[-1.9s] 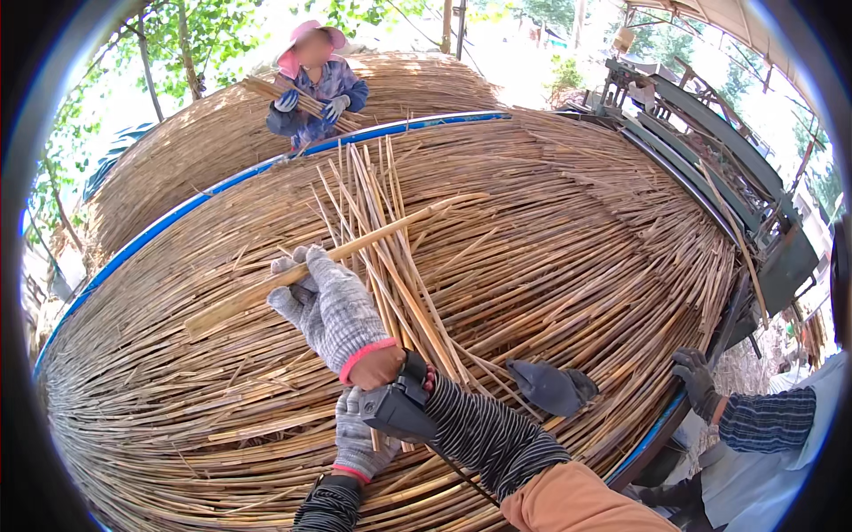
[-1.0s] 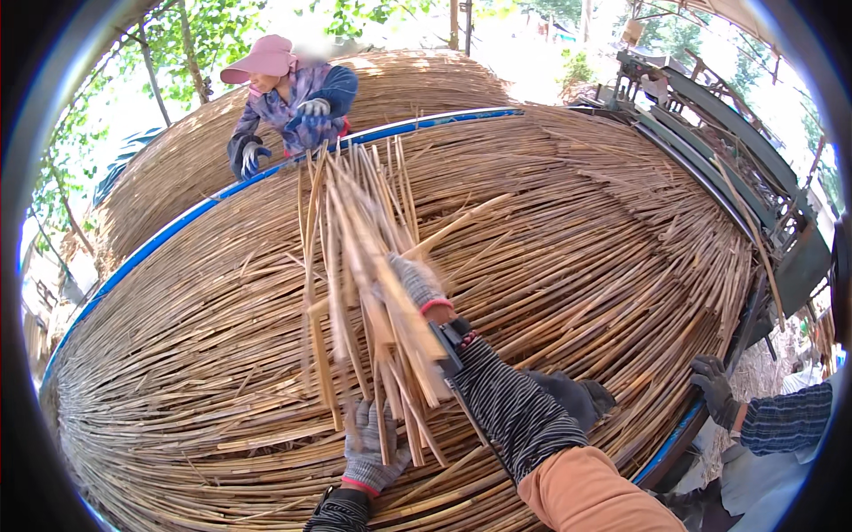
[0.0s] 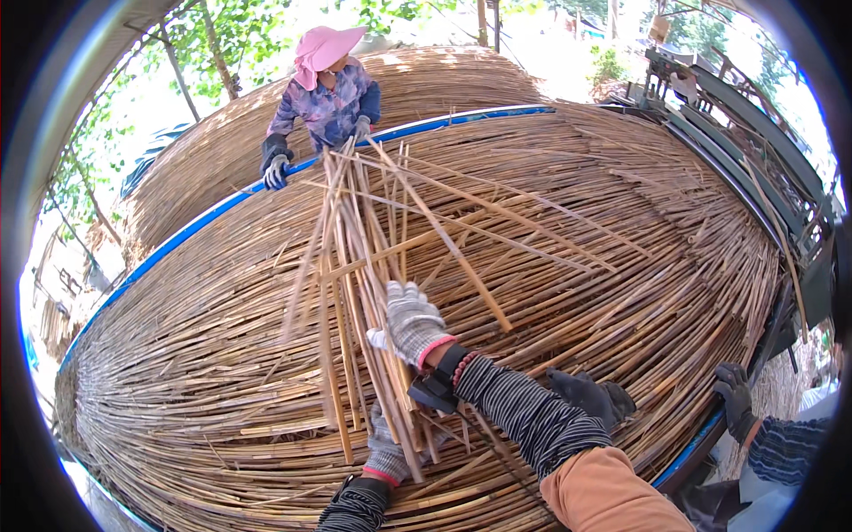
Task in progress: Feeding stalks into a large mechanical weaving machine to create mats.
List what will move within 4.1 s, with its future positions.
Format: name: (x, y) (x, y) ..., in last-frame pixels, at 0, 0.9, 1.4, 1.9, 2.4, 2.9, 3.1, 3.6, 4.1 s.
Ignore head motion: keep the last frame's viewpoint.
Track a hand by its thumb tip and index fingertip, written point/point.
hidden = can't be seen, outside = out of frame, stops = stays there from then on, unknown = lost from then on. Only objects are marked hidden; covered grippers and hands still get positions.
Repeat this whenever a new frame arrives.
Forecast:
left hand: (433, 434)/(413, 396) (409, 416)/(394, 386) (424, 411)/(406, 380) outside/(396, 530) outside outside outside stops
right hand: (369, 333)/(398, 282) outside outside (515, 516)/(525, 506) (516, 516)/(526, 503) (516, 509)/(529, 497) stops

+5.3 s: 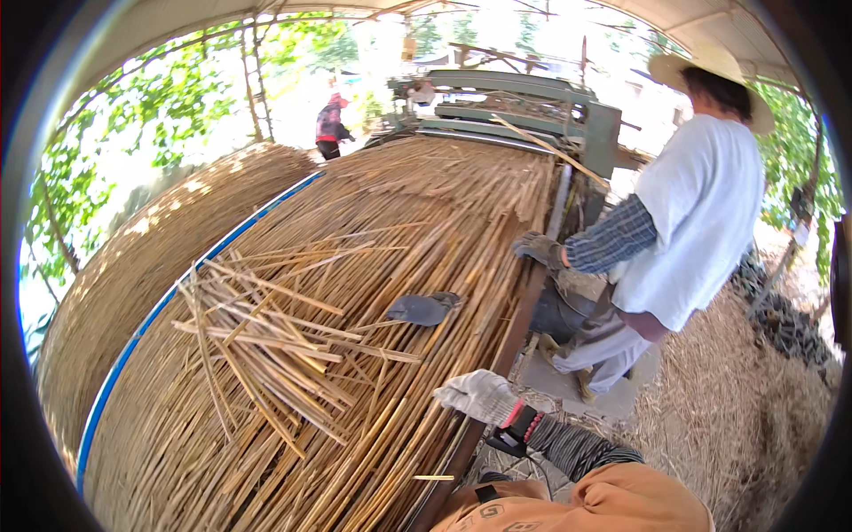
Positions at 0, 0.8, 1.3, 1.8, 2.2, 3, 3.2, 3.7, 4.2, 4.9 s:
dark grey work glove: (423, 309) (419, 310) (420, 303) (460, 289) (457, 283) (506, 257) (516, 267) (509, 269) (480, 283) (485, 293)
right hand: (439, 393)/(445, 388) (438, 322)/(442, 313) (441, 308)/(445, 302) (486, 289)/(480, 291) (488, 283)/(477, 282) (531, 246)/(526, 250) (540, 261)/(536, 261) (533, 262)/(532, 262) (484, 301)/(493, 290) (494, 307)/(502, 303)

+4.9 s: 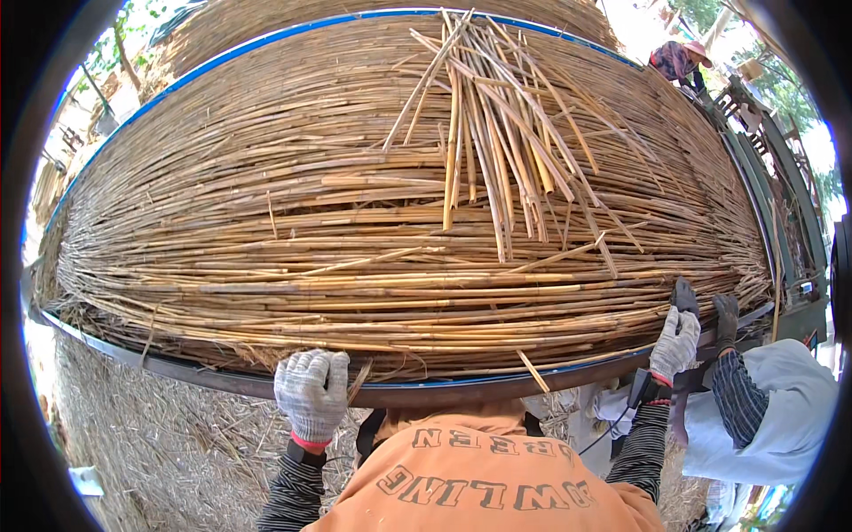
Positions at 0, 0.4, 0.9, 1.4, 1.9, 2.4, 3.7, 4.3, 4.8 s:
short reed piece: (532, 371) (532, 371) (540, 375) (578, 346) (635, 320) hidden hidden hidden hidden
left hand: (339, 356)/(333, 366) (336, 358)/(327, 344) (340, 344)/(338, 315) (346, 333)/(337, 311) (347, 334)/(340, 318) (341, 335)/(335, 316) (371, 378)/(348, 369) (381, 360)/(357, 366) (374, 342)/(359, 333)
right hand: (674, 312)/(679, 316) (608, 327)/(614, 320) (539, 360)/(520, 348) (569, 345)/(567, 334) (618, 315)/(619, 315) (605, 339)/(615, 332) (604, 335)/(610, 336) (611, 323)/(614, 319) (601, 313)/(608, 308)

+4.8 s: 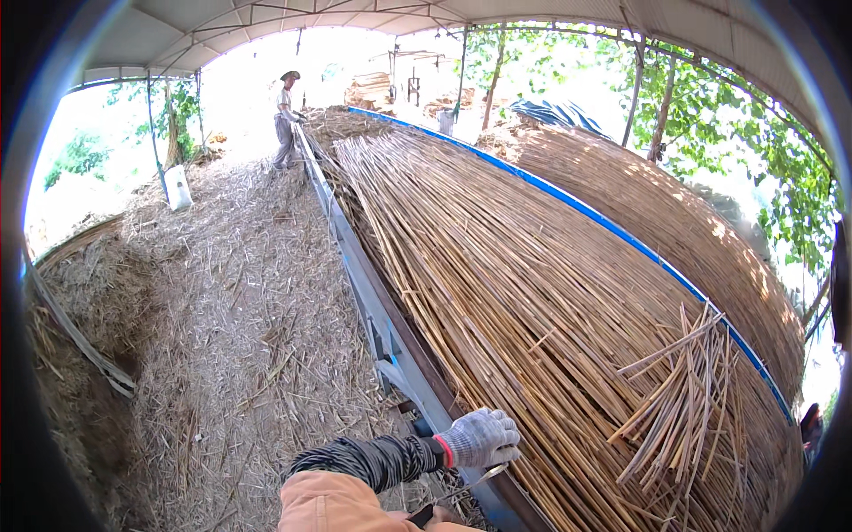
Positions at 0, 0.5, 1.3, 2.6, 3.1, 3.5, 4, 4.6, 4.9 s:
left hand: (516, 453)/(512, 441) (511, 449)/(512, 434) (515, 448)/(506, 436) (439, 336)/(429, 334) (434, 331)/(429, 329) (440, 329)/(431, 328) (432, 327)/(431, 325) stops
right hand: outside outside outside (573, 506)/(578, 521) (575, 504)/(578, 519) (572, 506)/(578, 518) (572, 500)/(576, 513) stops

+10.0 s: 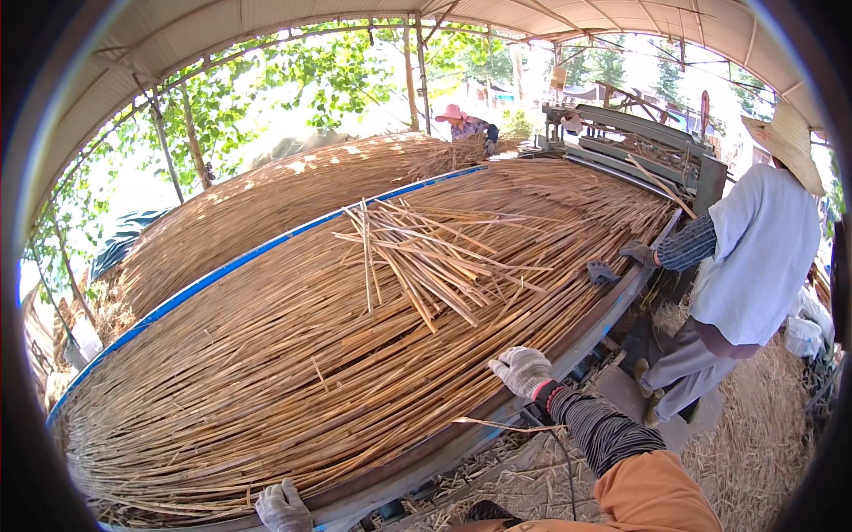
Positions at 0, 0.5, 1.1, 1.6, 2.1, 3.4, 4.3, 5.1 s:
left hand: (282, 480)/(284, 488) (283, 483)/(285, 492) (286, 480)/(287, 490) (289, 480)/(290, 492) (291, 480)/(291, 491) (291, 481)/(292, 492) (312, 471)/(308, 481) (316, 469)/(311, 478)
right hand: (490, 362)/(502, 360) (490, 362)/(502, 358) (493, 359)/(505, 358) (495, 359)/(507, 358) (497, 357)/(509, 356) (497, 359)/(510, 357) (501, 348)/(513, 351) (501, 353)/(510, 346)

